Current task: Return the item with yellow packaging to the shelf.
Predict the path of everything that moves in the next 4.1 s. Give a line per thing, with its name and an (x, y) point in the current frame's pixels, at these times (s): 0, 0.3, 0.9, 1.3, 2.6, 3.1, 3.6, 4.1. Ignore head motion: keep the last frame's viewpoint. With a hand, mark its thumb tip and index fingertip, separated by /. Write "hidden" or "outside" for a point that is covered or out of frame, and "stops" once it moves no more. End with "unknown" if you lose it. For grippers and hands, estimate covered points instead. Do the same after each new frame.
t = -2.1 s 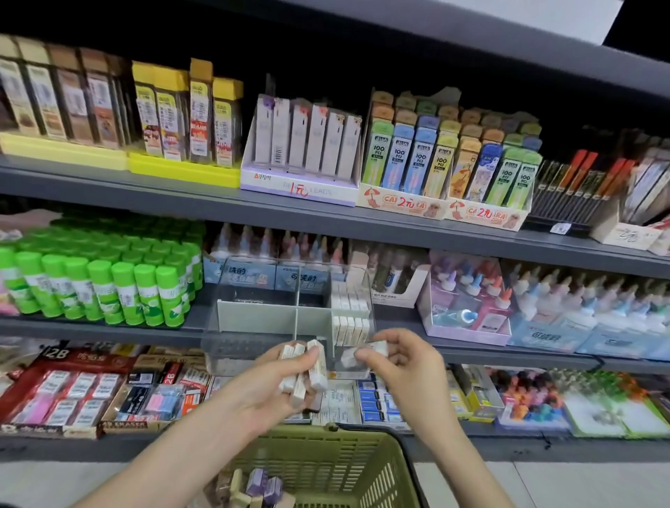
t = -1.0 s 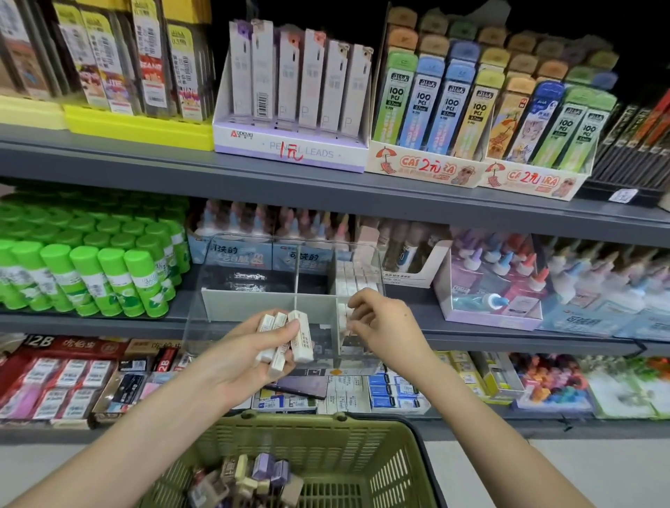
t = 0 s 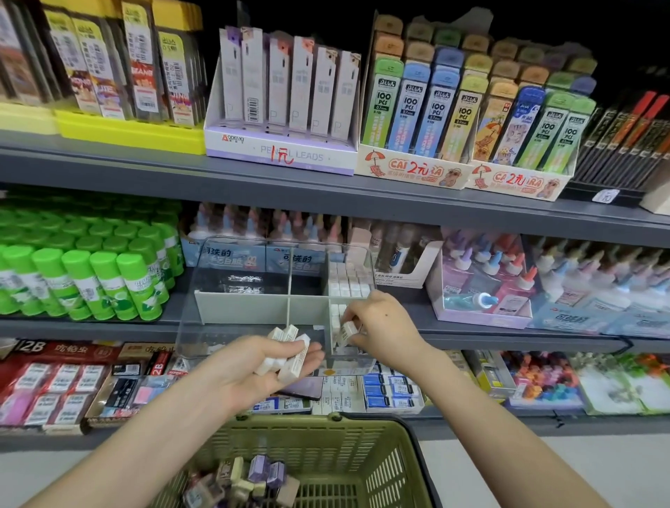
white boxed eraser: (294, 358) (299, 353) (325, 339) (348, 357) hidden hidden hidden hidden
white boxed eraser: (285, 341) (292, 330) (310, 332) (332, 336) (344, 331) (386, 319) (383, 311) (367, 320)
white boxed eraser: (272, 344) (278, 332) (296, 330) (316, 335) (299, 343) (322, 334) (320, 330) (328, 326)
left hand: (308, 354)/(315, 347) (313, 351)/(315, 333) (338, 329)/(334, 323) (360, 345)/(358, 337) (340, 324)/(340, 330) (333, 320)/(345, 325) (333, 325)/(333, 314) (327, 330)/(335, 309)
right hand: (348, 330)/(342, 313) (342, 349)/(354, 327) (335, 347)/(339, 317) (358, 355)/(348, 341) (354, 329)/(347, 301) (375, 328)/(384, 310) (373, 321)/(377, 302) (372, 357)/(373, 328)

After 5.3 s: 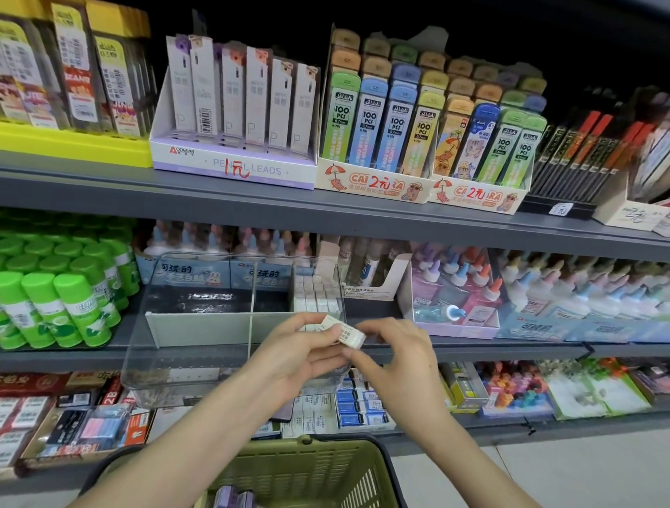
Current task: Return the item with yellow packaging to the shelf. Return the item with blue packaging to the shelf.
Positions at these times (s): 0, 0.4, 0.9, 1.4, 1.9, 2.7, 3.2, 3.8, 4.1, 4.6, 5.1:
white boxed eraser: hidden hidden hidden hidden hidden outside outside (317, 502) (302, 484) (345, 410) (323, 348)
white boxed eraser: hidden hidden hidden hidden hidden outside outside outside (269, 492) (248, 430) (254, 369)
white boxed eraser: hidden hidden hidden hidden hidden hidden hidden outside (218, 493) (192, 431) (209, 369)
left hand: (343, 332)/(338, 318) (316, 359)/(322, 346) (317, 358)/(319, 351) (309, 361)/(314, 347) outside outside outside outside/(288, 505) outside/(279, 476) (254, 442)/(255, 418) (258, 376)/(257, 359)
right hand: (341, 344)/(349, 326) (343, 329)/(342, 310) (328, 334)/(332, 314) (327, 351)/(344, 332) outside outside outside outside (303, 483)/(292, 478) (342, 408)/(342, 398) (312, 349)/(321, 337)

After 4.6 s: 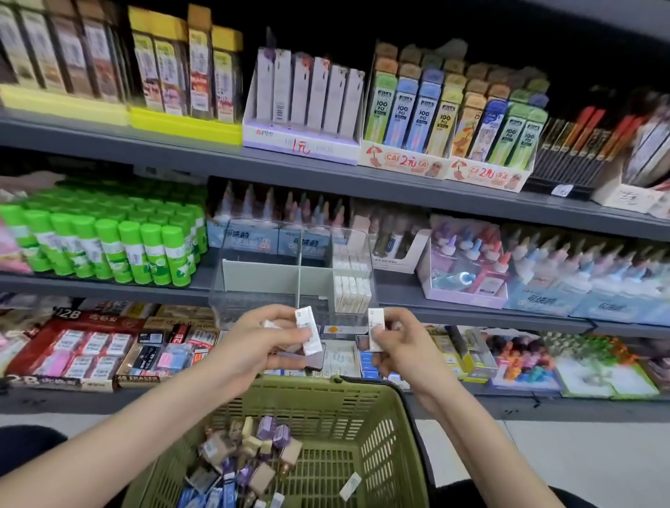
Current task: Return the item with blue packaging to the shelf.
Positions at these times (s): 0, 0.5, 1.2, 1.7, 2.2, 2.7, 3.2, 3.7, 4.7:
white boxed eraser: (376, 329) (357, 292) (342, 296) hidden hidden hidden hidden hidden hidden
white boxed eraser: (308, 330) (309, 295) (307, 294) (369, 273) (350, 298) hidden hidden hidden hidden
white boxed eraser: (270, 326) (277, 293) (275, 292) (314, 305) (307, 301) (323, 285) (363, 280) (361, 303) hidden
left hand: (312, 336)/(312, 324) (312, 299)/(310, 290) (310, 295)/(305, 277) (332, 295)/(327, 295) (316, 305)/(317, 304) (329, 286)/(330, 287) (367, 284)/(365, 291) (351, 305)/(352, 285) (307, 411)/(308, 405)
right hand: (373, 327)/(373, 321) (349, 292)/(356, 284) (339, 292)/(342, 293) (372, 282)/(375, 268) (344, 298)/(344, 281) (343, 291)/(356, 289) (364, 293)/(370, 275) (365, 296)/(360, 283) (353, 427)/(353, 423)

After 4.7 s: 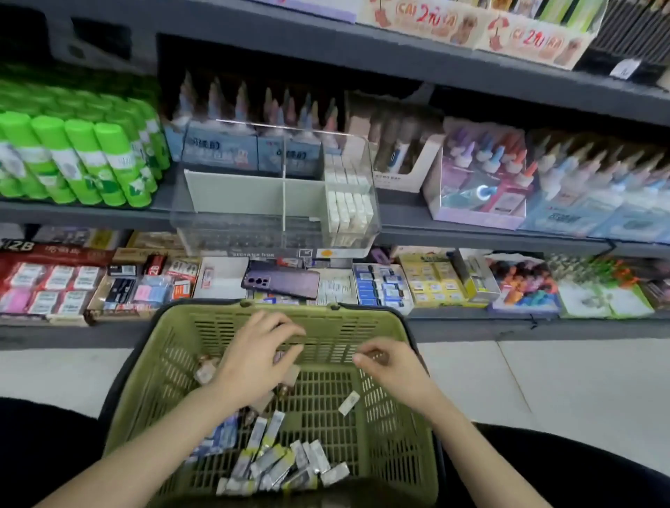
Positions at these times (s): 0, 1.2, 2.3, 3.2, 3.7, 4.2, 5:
white boxed eraser: hidden (313, 421) (319, 423) (342, 373) (387, 254) (387, 204) (374, 200)
pair of white boxed erasers: hidden (270, 421) (301, 414) (312, 377) (303, 262) (325, 190) (326, 189)
left hand: (301, 346)/(302, 338) (273, 473)/(288, 452) (301, 420)/(291, 387) (319, 384)/(307, 372) (307, 283)/(301, 255) (335, 199)/(328, 174) (334, 198)/(327, 177)
right hand: (351, 359)/(352, 355) (312, 434)/(313, 408) (311, 426)/(323, 408) (349, 380)/(348, 368) (397, 257)/(399, 244) (393, 190)/(393, 175) (373, 193)/(371, 186)

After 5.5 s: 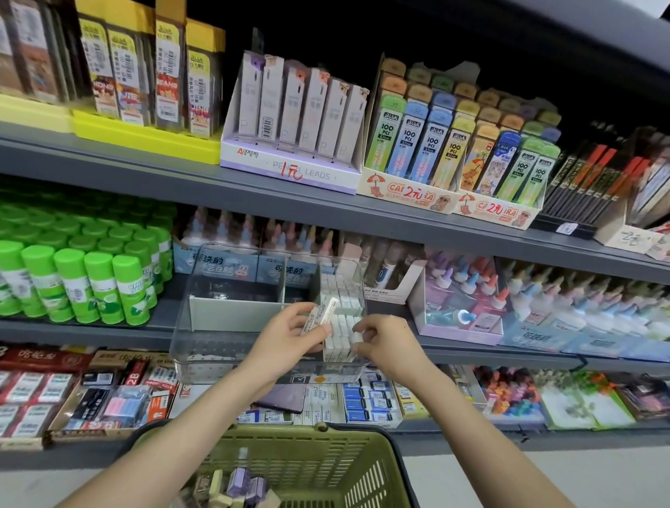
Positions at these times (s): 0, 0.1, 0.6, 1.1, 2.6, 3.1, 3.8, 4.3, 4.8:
pair of white boxed erasers: (320, 316) (321, 317) (325, 318) (355, 327) (343, 335) (342, 339) (347, 338) (343, 343) (340, 340)
left hand: (330, 326)/(323, 302) (332, 327)/(324, 303) (336, 332)/(325, 303) (372, 350)/(361, 313) (352, 337)/(354, 322) (350, 343)/(352, 319) (330, 358)/(335, 329) (300, 361)/(296, 338) (296, 364)/(296, 347)
right hand: (354, 343)/(353, 325) (347, 343)/(347, 326) (348, 358)/(361, 349) (366, 328)/(356, 320) (359, 356)/(360, 335) (362, 344)/(359, 330) (359, 344)/(354, 323) (346, 324)/(336, 310) (346, 320)/(340, 306)

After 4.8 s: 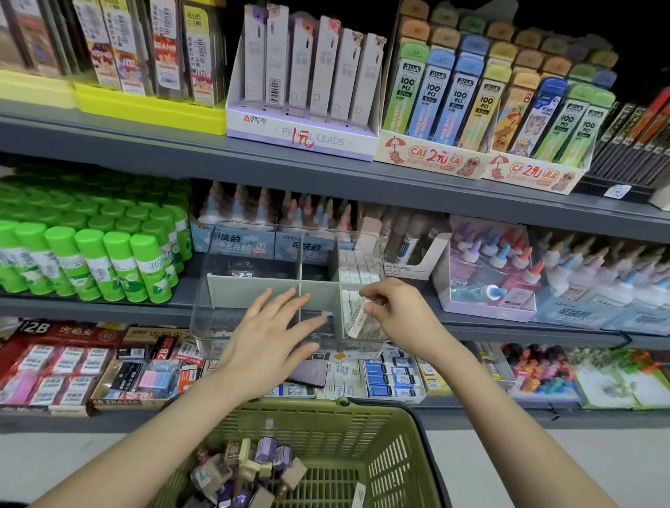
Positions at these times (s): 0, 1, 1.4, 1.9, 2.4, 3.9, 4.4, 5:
white boxed eraser: (358, 495) (358, 495) (358, 495) (351, 495) (414, 500) (371, 421) (380, 405) (372, 315)
white boxed eraser: hidden hidden outside outside outside (337, 412) (360, 387) (327, 318)
left hand: (315, 341)/(315, 324) (310, 343)/(327, 329) (299, 480)/(298, 479) outside outside (358, 417)/(366, 410) (389, 403)/(393, 401) (327, 311)/(335, 308)
right hand: (365, 297)/(359, 283) (366, 342)/(365, 326) outside/(367, 490) outside/(355, 481) outside/(418, 483) (353, 446)/(347, 427) (389, 394)/(377, 365) (377, 306)/(372, 296)

